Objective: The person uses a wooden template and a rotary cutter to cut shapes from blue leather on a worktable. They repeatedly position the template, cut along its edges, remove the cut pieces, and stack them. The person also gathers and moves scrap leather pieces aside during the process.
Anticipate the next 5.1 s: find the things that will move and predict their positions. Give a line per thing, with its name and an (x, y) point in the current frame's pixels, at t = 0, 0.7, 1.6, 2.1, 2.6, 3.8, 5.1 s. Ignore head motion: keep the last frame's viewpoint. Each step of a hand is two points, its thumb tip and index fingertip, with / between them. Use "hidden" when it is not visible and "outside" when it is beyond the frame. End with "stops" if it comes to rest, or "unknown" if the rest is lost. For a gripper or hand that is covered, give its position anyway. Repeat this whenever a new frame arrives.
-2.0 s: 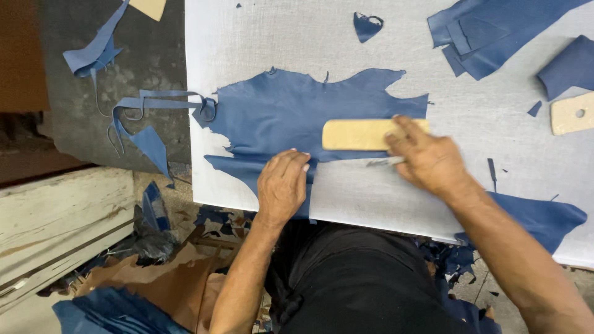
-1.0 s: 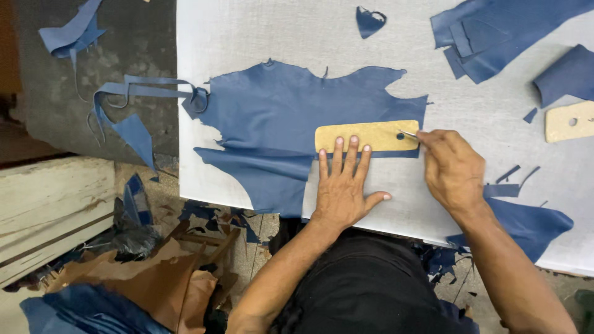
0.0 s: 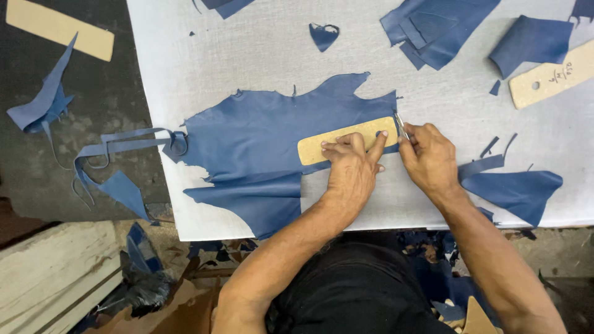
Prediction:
yellow wooden template with hole: (348, 141) (360, 141) (364, 143) (355, 146) (285, 68) (301, 79) (301, 79)
metal cutting knife: (402, 127) (322, 167) (328, 175) (397, 154) (367, 155) (429, 122) (530, 185)
large irregular blue leather piece: (274, 148) (274, 148) (274, 148) (274, 148) (274, 148) (308, 144) (315, 155)
triangular blue leather scrap: (517, 192) (517, 192) (517, 192) (517, 192) (517, 192) (517, 192) (493, 191)
rectangular blue leather strip: hidden hidden hidden hidden (338, 150) (419, 125) (451, 35)
left hand: (380, 167)/(379, 130) (355, 133)/(358, 132) (335, 154)/(370, 133) (326, 147)/(365, 136) (306, 114)/(304, 87) (390, 123)/(397, 114) (300, 155)/(282, 161)
right hand: (406, 143)/(410, 131) (324, 182)/(328, 169) (342, 178)/(325, 170) (413, 164)/(394, 148) (381, 151)/(387, 150) (436, 138)/(433, 137) (518, 194)/(527, 198)

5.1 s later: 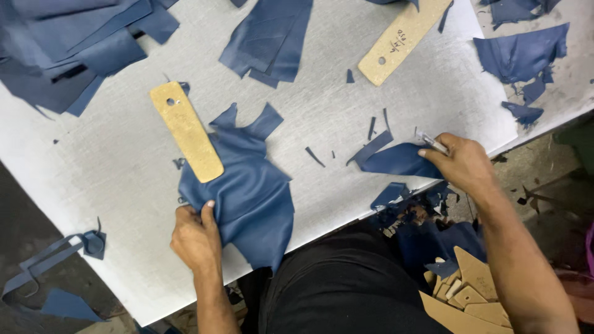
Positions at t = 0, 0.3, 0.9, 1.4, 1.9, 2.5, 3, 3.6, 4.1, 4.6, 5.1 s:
yellow wooden template with hole: (187, 132) (187, 132) (189, 132) (219, 209) (210, 211) (212, 210) (207, 214) (213, 208) (223, 205) (230, 195) (220, 207)
metal cutting knife: (433, 143) (360, 147) (194, 156) (216, 242) (259, 204) (162, 237) (242, 173) (264, 217) (207, 262) (187, 265) (192, 254)
large irregular blue leather piece: (241, 190) (207, 233) (206, 238) (203, 249) (184, 267) stops
triangular blue leather scrap: (406, 161) (430, 124) hidden hidden hidden hidden hidden hidden hidden hidden hidden
left hand: (212, 205)/(199, 217) (160, 280)/(141, 290) (139, 274)/(130, 281) (129, 277)/(118, 276) (236, 255)/(195, 229) (243, 254)/(206, 231) (241, 233)/(213, 206) (216, 224)/(215, 195) (205, 214)/(208, 212) (210, 204)/(223, 194) (199, 220)/(211, 205)
right hand: (426, 155)/(438, 155) (382, 146)/(396, 137) (214, 156)/(186, 141) (219, 221)/(200, 219) (262, 211)/(257, 196) (183, 236)/(161, 232) (264, 176)/(249, 168) (274, 225)/(268, 212) (212, 272)/(209, 258) (189, 271)/(187, 262) (208, 259)/(191, 250)

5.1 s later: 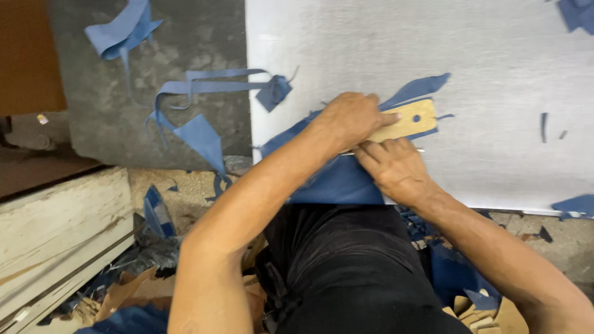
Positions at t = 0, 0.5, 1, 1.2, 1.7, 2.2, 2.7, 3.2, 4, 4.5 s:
yellow wooden template with hole: (392, 124) (394, 85) (336, 44) (333, 49) (337, 48) (341, 47) (341, 47) (341, 47) (341, 47) (381, 74)
metal cutting knife: (357, 153) (469, 121) (465, 120) (401, 127) outside (353, 125) (361, 209) (586, 109) (593, 88) (562, 167)
large irregular blue leather piece: (334, 172) (334, 172) (334, 172) (334, 172) (334, 172) (322, 160) (320, 206) (468, 111) (475, 96) (466, 96)
rectangular blue leather strip: hidden (396, 124) (396, 124) (387, 131) outside stops
left hand: (380, 124)/(397, 116) (362, 114)/(383, 95) (374, 107)/(350, 66) (376, 107)/(349, 64) (356, 95)/(340, 59) (275, 189)/(240, 191) (287, 241)/(279, 228) (413, 95)/(431, 26) (355, 131)/(345, 125) (359, 122)/(347, 97)
right hand: (373, 166)/(358, 148) (483, 128)/(479, 115) (464, 123)/(466, 108) (427, 118)/(424, 117) outside (365, 130)/(355, 108) (359, 207)/(359, 198) (549, 119)/(561, 122) (563, 104)/(580, 102) (547, 172)/(551, 169)

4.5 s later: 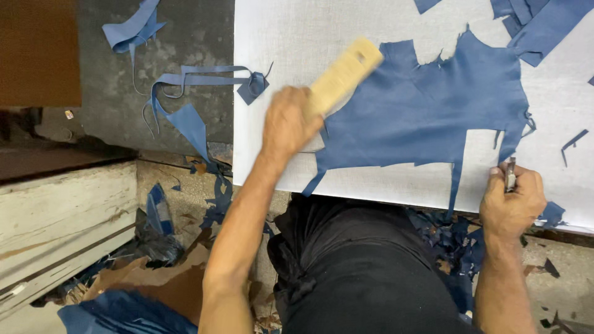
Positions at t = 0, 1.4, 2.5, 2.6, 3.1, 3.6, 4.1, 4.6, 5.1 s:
yellow wooden template with hole: (341, 80) (378, 151) (386, 152) (382, 152) (392, 150) (383, 152) (293, 84) stops
metal cutting knife: (510, 174) (344, 142) (409, 192) (362, 182) (348, 183) (443, 163) (387, 161) (411, 195) (543, 220)
large irregular blue leather piece: (427, 107) (438, 100) (438, 100) (438, 100) (438, 100) (438, 100) (440, 104) (444, 126) (452, 127)
rectangular blue leather strip: hidden hidden hidden hidden hidden hidden (370, 156) (381, 177) (513, 220)
left hand: (318, 121)/(308, 97) (388, 201)/(372, 166) (378, 149)/(388, 145) (370, 143)/(385, 142) (371, 148)/(390, 142) (353, 152)/(386, 143) (341, 123)/(340, 102) (366, 129)/(379, 110) (430, 158)/(445, 131)
right hand: (498, 179)/(502, 176) (367, 157)/(352, 136) (400, 207)/(406, 197) (363, 194)/(368, 183) (356, 192)/(350, 182) (462, 172)/(442, 156) (402, 161)/(399, 150) (421, 196)/(418, 193) (546, 230)/(533, 226)

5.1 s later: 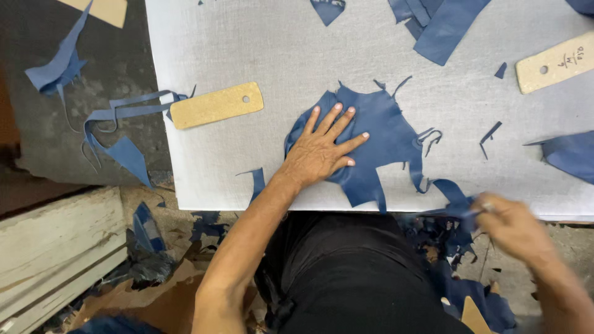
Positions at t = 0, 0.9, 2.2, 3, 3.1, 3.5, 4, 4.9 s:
yellow wooden template with hole: (216, 105) (216, 105) (302, 117) (307, 118) (310, 116) (304, 121) (308, 119) (321, 112)
metal cutting knife: (476, 211) (406, 113) (455, 130) (293, 120) (275, 131) (297, 110) (350, 88) (283, 160)
large irregular blue leather piece: (367, 135) (341, 125) (392, 128) (372, 137) stops
rectangular blue leather strip: (450, 213) (451, 30) stops
left hand: (355, 165)/(366, 137) (270, 133)/(261, 133) (333, 137)/(306, 113) (354, 164)/(313, 130) (354, 165)/(315, 134) (347, 154)/(316, 127) (340, 127)/(331, 91) (302, 115)/(322, 102)
right hand: (479, 221)/(469, 217) (395, 114)/(407, 115) (440, 140)/(451, 146) (322, 116)/(303, 111) (303, 130)/(282, 122) (324, 111)/(304, 99) (355, 98)/(352, 84) (280, 160)/(280, 152)

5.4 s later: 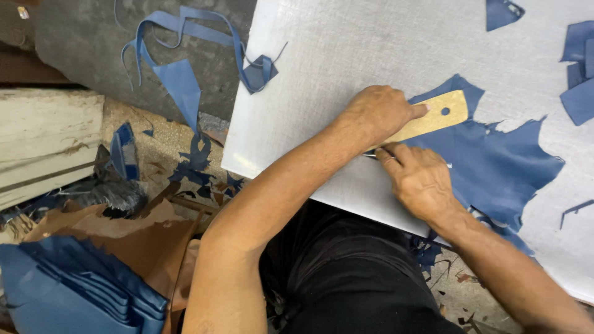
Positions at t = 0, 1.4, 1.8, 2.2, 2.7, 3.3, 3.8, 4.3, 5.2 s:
yellow wooden template with hole: (420, 117) (286, 65) stops
metal cutting knife: (373, 155) (508, 110) (509, 75) (402, 134) (380, 142) (456, 202) (514, 247) (546, 158) (565, 195)
large irregular blue leather piece: (483, 167) (483, 167) (483, 167) (483, 167) (483, 167) (483, 167) (475, 172) (473, 166) (440, 149)
rectangular blue leather strip: hidden (422, 118) (436, 96) outside stops
left hand: (399, 117)/(421, 109) (363, 119)/(360, 117) (377, 122)/(367, 115) (385, 118)/(372, 107) (389, 121)/(377, 105) (385, 128)/(400, 105) (385, 203)/(367, 189) (434, 150)/(424, 139) (318, 118)/(287, 100)
right hand: (394, 171)/(381, 153) (521, 114)/(526, 119) (496, 109)/(509, 86) (399, 146)/(409, 128) (376, 148)/(387, 133) outside (504, 239)/(517, 242) (520, 171)/(538, 172) (545, 190)/(554, 193)

